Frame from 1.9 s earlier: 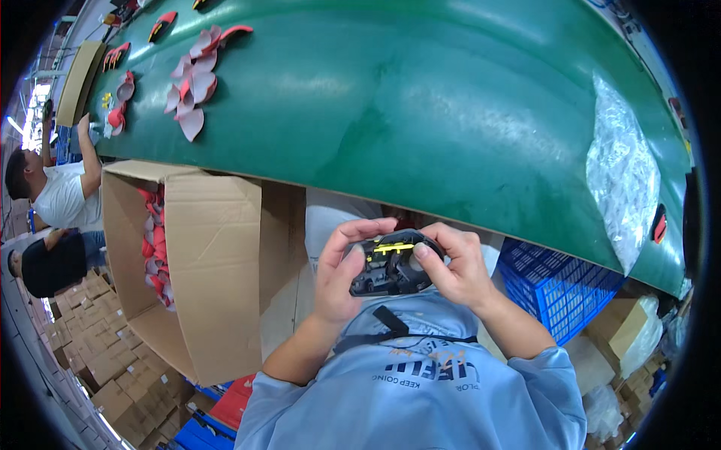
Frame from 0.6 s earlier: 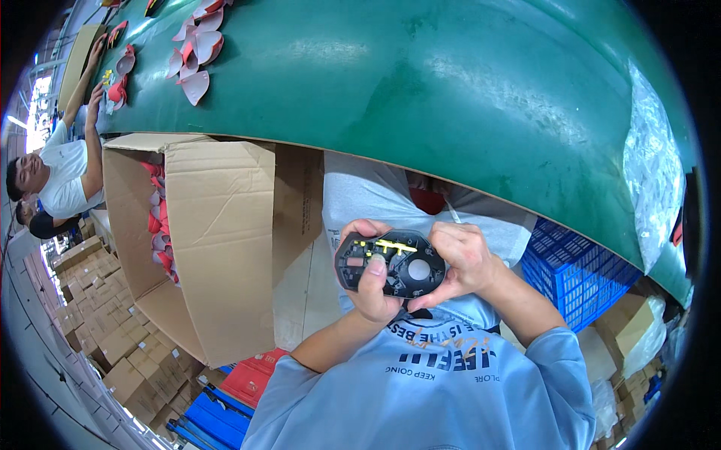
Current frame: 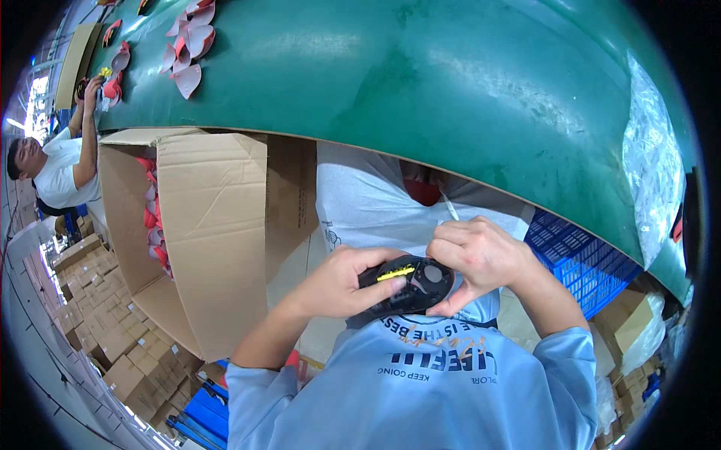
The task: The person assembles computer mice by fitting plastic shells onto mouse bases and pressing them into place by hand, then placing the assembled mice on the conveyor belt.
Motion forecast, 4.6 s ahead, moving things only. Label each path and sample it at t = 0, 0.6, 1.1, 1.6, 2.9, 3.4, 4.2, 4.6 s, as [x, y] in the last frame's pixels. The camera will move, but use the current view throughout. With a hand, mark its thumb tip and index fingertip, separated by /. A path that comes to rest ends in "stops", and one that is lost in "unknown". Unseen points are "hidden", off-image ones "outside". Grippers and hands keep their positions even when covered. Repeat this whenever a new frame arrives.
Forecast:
red and black computer mouse housing: [403, 283] [413, 305] [415, 316] [422, 299] [414, 300] [421, 278] [455, 95] [455, 112]
left hand: [398, 286]/[407, 262] [417, 299]/[401, 286] [417, 310]/[408, 298] [417, 309]/[423, 285] [417, 294]/[408, 274] [441, 300]/[421, 256] [454, 121]/[457, 63] [453, 129]/[449, 70]
right hand: [431, 313]/[449, 259] [433, 336]/[438, 288] [435, 345]/[443, 301] [439, 300]/[444, 276] [432, 317]/[423, 277] [454, 270]/[449, 263] [534, 26]/outside [481, 147]/[468, 79]

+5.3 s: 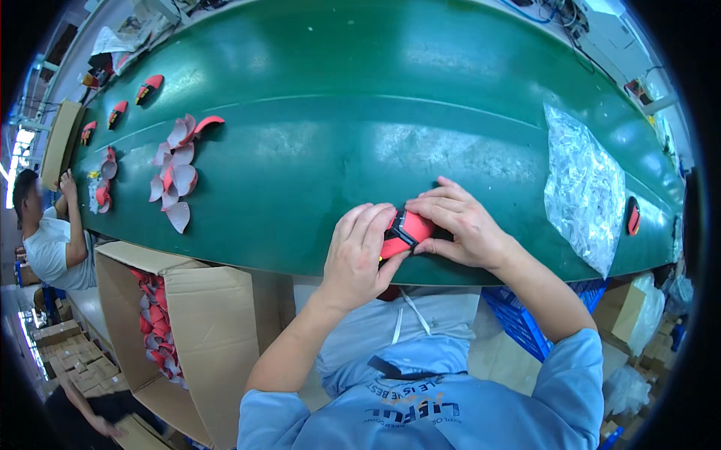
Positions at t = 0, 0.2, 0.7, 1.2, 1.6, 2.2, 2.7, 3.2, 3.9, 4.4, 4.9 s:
red and black computer mouse housing: [399, 233] [400, 236] [391, 262] [389, 273] [397, 278] [388, 265] [388, 265] [389, 259] [382, 271] [343, 284] [381, 345]
left hand: [399, 251]/[391, 207] [402, 255]/[398, 217] [399, 284]/[389, 259] [398, 300]/[393, 293] [399, 304]/[395, 296] [396, 292]/[391, 284] [397, 289]/[393, 284] [395, 283]/[387, 276] [366, 262]/[365, 226] [327, 293]/[342, 244] [379, 381]/[385, 321]
right hand: [419, 250]/[410, 205] [422, 257]/[413, 207] [428, 274]/[426, 262] [422, 298]/[416, 284] [424, 301]/[421, 290] [421, 293]/[420, 280] [413, 294]/[416, 281] [409, 287]/[407, 256] [395, 306]/[403, 237] [366, 313]/[374, 252] [415, 357]/[411, 330]

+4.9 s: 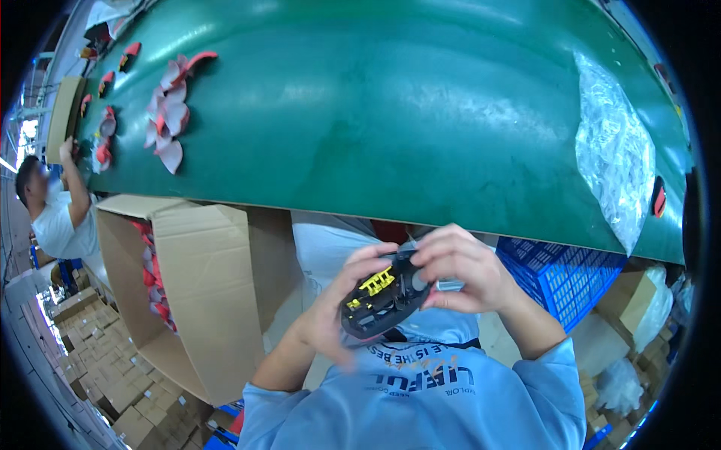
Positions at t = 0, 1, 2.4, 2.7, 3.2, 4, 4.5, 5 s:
red and black computer mouse housing: [385, 295] [376, 274] [436, 124] [439, 136] [442, 134] [444, 139] [441, 146] [444, 112]
left hand: [380, 338]/[391, 267] [370, 323]/[333, 235] [428, 157]/[430, 101] [434, 169]/[444, 135] [447, 166]/[433, 110] [444, 168]/[423, 112] [447, 174]/[423, 111] [421, 163]/[390, 110]
right hand: [423, 313]/[420, 280] [415, 292]/[421, 280] [453, 152]/[429, 155] [455, 173]/[426, 176] [455, 108]/[442, 89] [445, 172]/[433, 112] [459, 170]/[433, 127] [432, 125]/[441, 87]

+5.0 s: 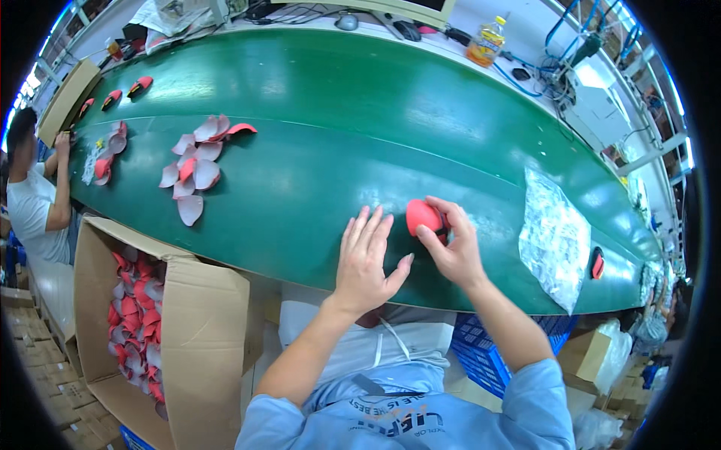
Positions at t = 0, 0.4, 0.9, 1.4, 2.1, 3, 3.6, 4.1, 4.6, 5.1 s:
red and black computer mouse housing: [428, 220] [415, 241] [423, 241] [423, 241] [464, 205] [395, 301] [383, 241] [349, 233] [380, 233] [316, 256]
left hand: [406, 258]/[389, 216] [401, 254]/[393, 206] [408, 262]/[413, 221] [414, 261]/[406, 225] [428, 251]/[394, 203] [406, 292]/[408, 289] [378, 236]/[387, 227] [316, 205]/[341, 203] [351, 217]/[373, 221] [283, 251]/[313, 232]
right hand: [418, 230]/[428, 201] [413, 247]/[413, 216] [440, 227]/[441, 202] [436, 214]/[436, 183] [444, 224]/[454, 181] [411, 308]/[414, 271] [395, 244]/[420, 241] [364, 238]/[385, 232] [387, 256]/[401, 226] [367, 281]/[365, 231]

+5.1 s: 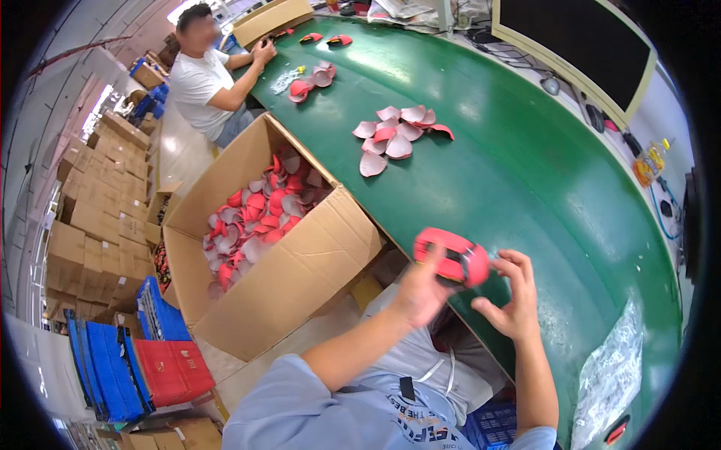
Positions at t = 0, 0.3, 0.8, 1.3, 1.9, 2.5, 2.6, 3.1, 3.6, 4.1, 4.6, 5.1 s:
red and black computer mouse housing: [451, 258] [419, 255] [478, 215] [468, 229] [468, 240] [455, 224] [455, 226] [451, 216] [458, 230] [468, 269] hidden hidden
left hand: [432, 237]/[458, 238] [398, 237]/[423, 233] [305, 133]/[296, 112] [304, 93]/[295, 81] [305, 93]/[294, 86] [373, 241]/[376, 212] [367, 243]/[367, 217] [367, 239]/[370, 210] [289, 104]/[285, 99] [291, 89]/[290, 75] [288, 85]/[292, 72] [284, 84]/[284, 73]
right hand: [470, 302]/[494, 264] [428, 286]/[440, 240] [470, 232]/[489, 201] [460, 250]/[480, 216] [458, 261]/[480, 226] [448, 242]/[468, 208] [449, 243]/[469, 209] [447, 236]/[471, 196] [451, 252]/[475, 214] [465, 296]/[489, 267] [467, 325]/[484, 290] [469, 318]/[478, 292]

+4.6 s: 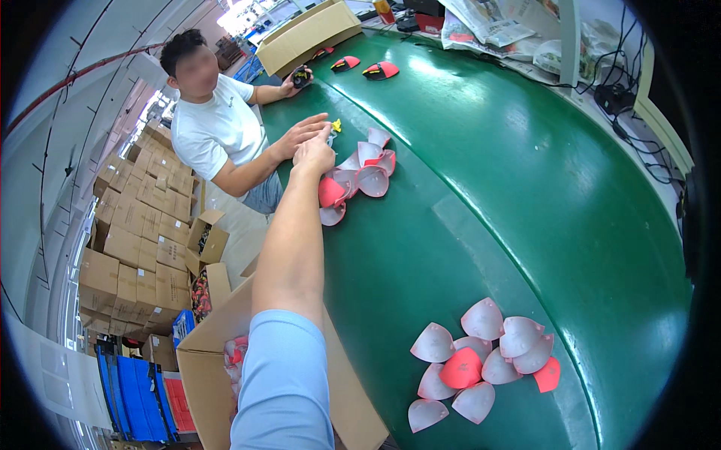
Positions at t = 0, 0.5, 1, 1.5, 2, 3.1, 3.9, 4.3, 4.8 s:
red and black computer mouse housing: hidden hidden hidden [502, 435] [432, 447] outside outside outside [535, 407]
left hand: [321, 148]/[327, 124] [315, 145]/[315, 124] [330, 178]/[327, 163] outside outside outside outside outside [529, 417]/[539, 386]
right hand: outside outside outside/[514, 438] outside/[526, 422] outside/[446, 412] outside outside outside [582, 417]/[588, 403]

